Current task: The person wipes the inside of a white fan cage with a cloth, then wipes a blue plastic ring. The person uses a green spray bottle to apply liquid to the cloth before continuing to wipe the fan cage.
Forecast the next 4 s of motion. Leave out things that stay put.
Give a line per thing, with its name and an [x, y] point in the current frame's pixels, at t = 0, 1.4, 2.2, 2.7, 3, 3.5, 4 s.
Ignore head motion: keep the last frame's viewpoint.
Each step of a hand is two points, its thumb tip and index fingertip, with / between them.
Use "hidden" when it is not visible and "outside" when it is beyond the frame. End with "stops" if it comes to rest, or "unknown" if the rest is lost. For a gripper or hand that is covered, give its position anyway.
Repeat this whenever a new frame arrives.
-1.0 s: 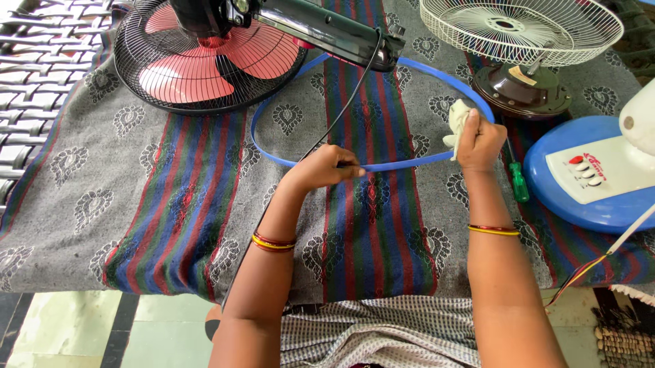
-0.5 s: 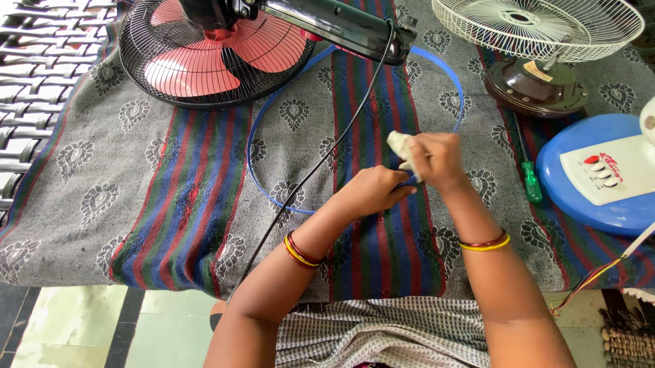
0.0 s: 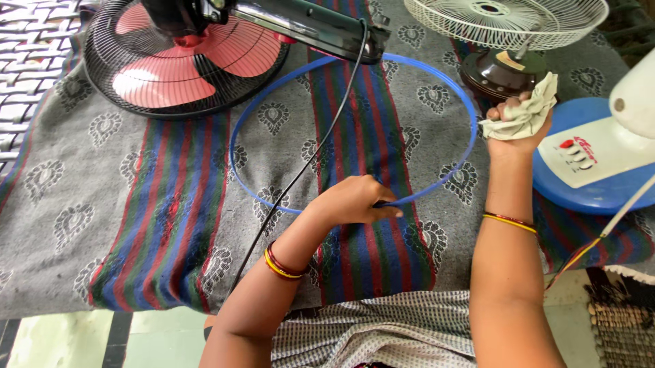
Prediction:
blue plastic ring: [353, 133] [445, 124] [386, 123] [366, 126] [368, 131] [357, 129] [376, 120]
off-white wiping cloth: [522, 112] [558, 158] [480, 130] [396, 155] [464, 137] [529, 135] [452, 214]
left hand: [399, 219]/[390, 210] [402, 217]/[384, 202] [367, 203]/[357, 201] [411, 194]/[393, 184] [394, 201]/[384, 203] [379, 190]/[374, 190] [397, 176]/[389, 174]
right hand: [555, 98]/[527, 94] [578, 139]/[563, 149] [487, 110]/[478, 117] [407, 140]/[414, 154] [473, 115]/[465, 129] [541, 97]/[524, 109] [484, 114]/[464, 137]

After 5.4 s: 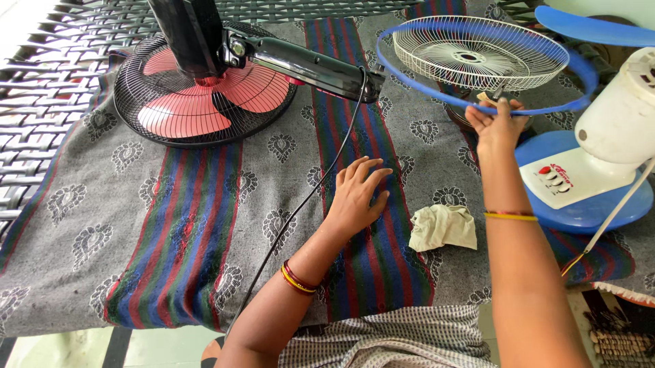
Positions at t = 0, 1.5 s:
blue plastic ring: [487, 65] [456, 63]
left hand: [385, 194]/[389, 170] [240, 140]/[221, 144]
right hand: [500, 101]/[507, 101] [391, 162]/[388, 156]

